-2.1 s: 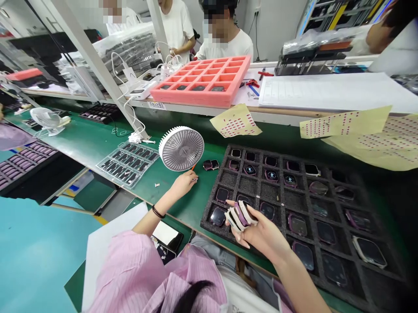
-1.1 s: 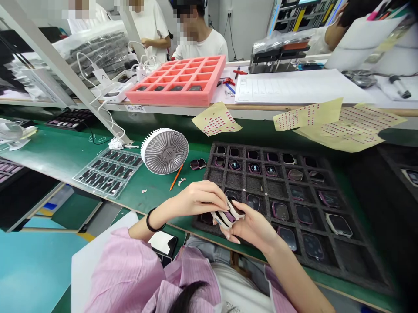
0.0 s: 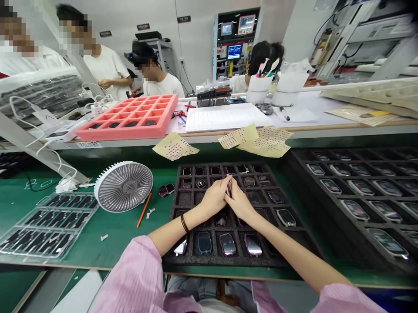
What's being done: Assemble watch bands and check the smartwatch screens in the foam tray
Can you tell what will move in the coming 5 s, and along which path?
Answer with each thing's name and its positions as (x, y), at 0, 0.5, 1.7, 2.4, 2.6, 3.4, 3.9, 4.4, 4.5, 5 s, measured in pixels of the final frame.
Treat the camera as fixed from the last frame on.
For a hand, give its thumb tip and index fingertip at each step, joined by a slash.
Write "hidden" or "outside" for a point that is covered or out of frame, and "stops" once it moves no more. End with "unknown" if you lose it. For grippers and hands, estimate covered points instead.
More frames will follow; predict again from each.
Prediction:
stack of white and purple smartwatches: (229, 187) (227, 195) (223, 192) (223, 192) (224, 192) (225, 193) (225, 194) (209, 195) stops
left hand: (224, 195)/(233, 178) (234, 206)/(233, 182) (214, 182)/(219, 172) (214, 182)/(216, 171) (213, 183)/(215, 170) (215, 188)/(215, 171) (193, 193)/(196, 177) (190, 198)/(194, 182) stops
right hand: (221, 191)/(223, 176) (226, 195)/(221, 189) (225, 193)/(224, 187) (226, 194)/(225, 188) (225, 194)/(225, 188) (225, 194)/(224, 188) (219, 195)/(219, 189) (203, 199)/(203, 191) stops

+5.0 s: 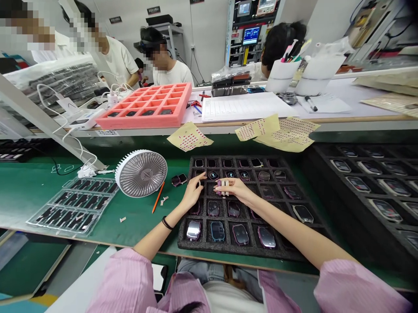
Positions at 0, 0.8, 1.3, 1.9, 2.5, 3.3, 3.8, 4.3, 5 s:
stack of white and purple smartwatches: (222, 187) (235, 188) hidden hidden hidden hidden hidden hidden hidden
stack of purple smartwatches: hidden hidden hidden (280, 186) (269, 189) (237, 198) (234, 199) (219, 205) (222, 199)
left hand: (204, 188)/(208, 174) (231, 194)/(236, 179) (211, 197)/(214, 185) (161, 206)/(161, 204) (164, 202)/(166, 199) (225, 194)/(228, 186) (224, 193)/(227, 193) (205, 200)/(204, 194) (187, 197)/(188, 197)
right hand: (217, 189)/(217, 183) (246, 174)/(241, 182) (281, 188)/(291, 189) (277, 183)/(285, 190) (264, 186)/(268, 186) (242, 195)/(239, 189) (232, 202)/(238, 189) (220, 205)/(219, 194) (222, 196)/(221, 187)

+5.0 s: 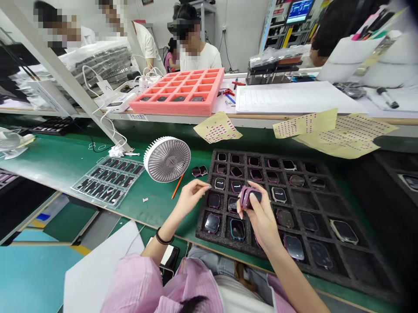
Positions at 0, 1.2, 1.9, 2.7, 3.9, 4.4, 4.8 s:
stack of purple smartwatches: (250, 197) (272, 192) (271, 180) (270, 185) stops
left hand: (208, 188)/(209, 188) (264, 204)/(268, 182) (271, 189)/(281, 168) (273, 198)/(283, 170) (270, 197)/(281, 174) (270, 197)/(281, 175) (270, 195)/(279, 172)
right hand: (251, 194)/(249, 184) (269, 187)/(270, 176) (275, 178)/(266, 170) (274, 188)/(265, 179) (272, 188)/(266, 180) (272, 188)/(266, 181) (275, 186)/(269, 178)

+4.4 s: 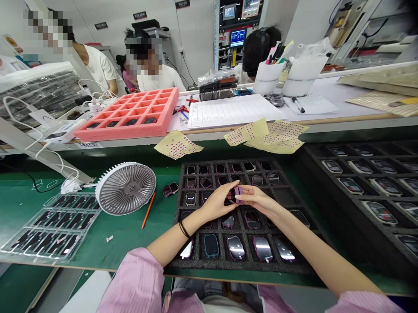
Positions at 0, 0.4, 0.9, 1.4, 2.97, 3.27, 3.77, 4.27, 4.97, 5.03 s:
orange pry tool: (148, 210) (148, 210) (148, 210) (148, 210) (169, 194) (173, 195) (170, 200) (162, 201) (154, 211) (157, 210)
stack of purple smartwatches: (233, 195) (234, 192) (245, 193) (271, 193) hidden hidden hidden hidden hidden hidden
white smartwatch: (191, 170) (191, 170) (191, 170) (191, 170) (173, 186) (172, 186) (175, 195) (176, 202) (189, 171) (189, 171)
left hand: (236, 205)/(241, 182) (236, 202)/(238, 179) (245, 203)/(250, 186) (269, 203)/(272, 190) (166, 202)/(175, 208) (170, 200)/(179, 210) (165, 204)/(178, 216) (167, 201)/(175, 209) (157, 213)/(158, 214) (159, 212)/(161, 213)
right hand: (235, 197)/(230, 190) (237, 193)/(233, 186) (248, 196)/(242, 188) (289, 182)/(277, 185) (170, 179)/(174, 180) (167, 178)/(175, 183) (170, 185)/(177, 192) (175, 186)/(180, 184) (196, 167)/(200, 168) (198, 167)/(203, 168)

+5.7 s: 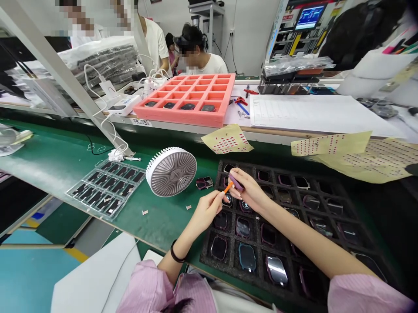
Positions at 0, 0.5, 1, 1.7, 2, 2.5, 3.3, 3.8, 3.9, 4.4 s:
orange pry tool: (227, 189) (228, 190) (201, 195) (209, 195) (239, 193) (238, 193) (196, 199) (194, 200) (205, 195) (243, 195)
purple smartwatch: (236, 182) (235, 186) (244, 167) (247, 170) stops
purple smartwatch: (264, 175) (264, 175) (264, 175) (263, 171) (247, 184) (245, 189) (270, 170) (265, 173) stops
purple smartwatch: (284, 179) (284, 179) (284, 179) (284, 179) (284, 179) (284, 179) (284, 176) (284, 175) (283, 173) (252, 192)
left hand: (224, 194)/(227, 204) (225, 193)/(226, 206) (208, 196)/(203, 208) (209, 199)/(209, 207) (235, 196)/(236, 208) (236, 197)/(237, 209) (202, 201)/(195, 211) (199, 201)/(196, 207) (207, 200)/(207, 205) (241, 197)/(243, 209)
right hand: (231, 173)/(231, 176) (229, 174)/(233, 185) (239, 163)/(239, 165) (254, 167)/(261, 171) (243, 175)/(242, 174) (239, 178)/(241, 186) (264, 165)/(264, 166) (274, 170)/(285, 175) (272, 169)/(279, 173) (245, 180)/(248, 183)

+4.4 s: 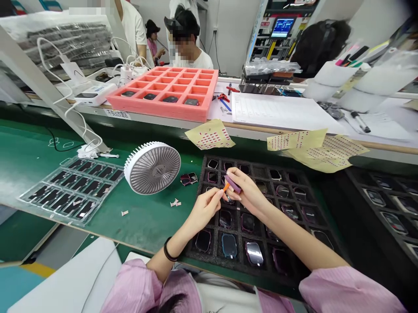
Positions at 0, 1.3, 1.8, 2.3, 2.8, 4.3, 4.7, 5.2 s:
orange pry tool: (225, 189) (185, 196) (177, 197) (234, 191) (236, 192) (187, 192) (178, 196) (178, 197)
purple smartwatch: (233, 183) (262, 165) (261, 171) stops
white smartwatch: (276, 174) hidden (275, 173) (249, 181) (242, 188) (273, 174) (272, 175) (270, 179)
left hand: (223, 191)/(225, 201) (192, 195)/(187, 206) (183, 197)/(179, 204) (230, 193)/(233, 204) (233, 193)/(235, 207) (193, 193)/(185, 203) (187, 196)/(181, 206) (186, 198)/(181, 208)
right hand: (227, 173)/(229, 176) (255, 161)/(255, 164) (268, 166)/(280, 173) (250, 171)/(246, 174) (239, 175)/(236, 180) (270, 165)/(273, 170) (270, 170)/(272, 175) (268, 173)/(272, 170)

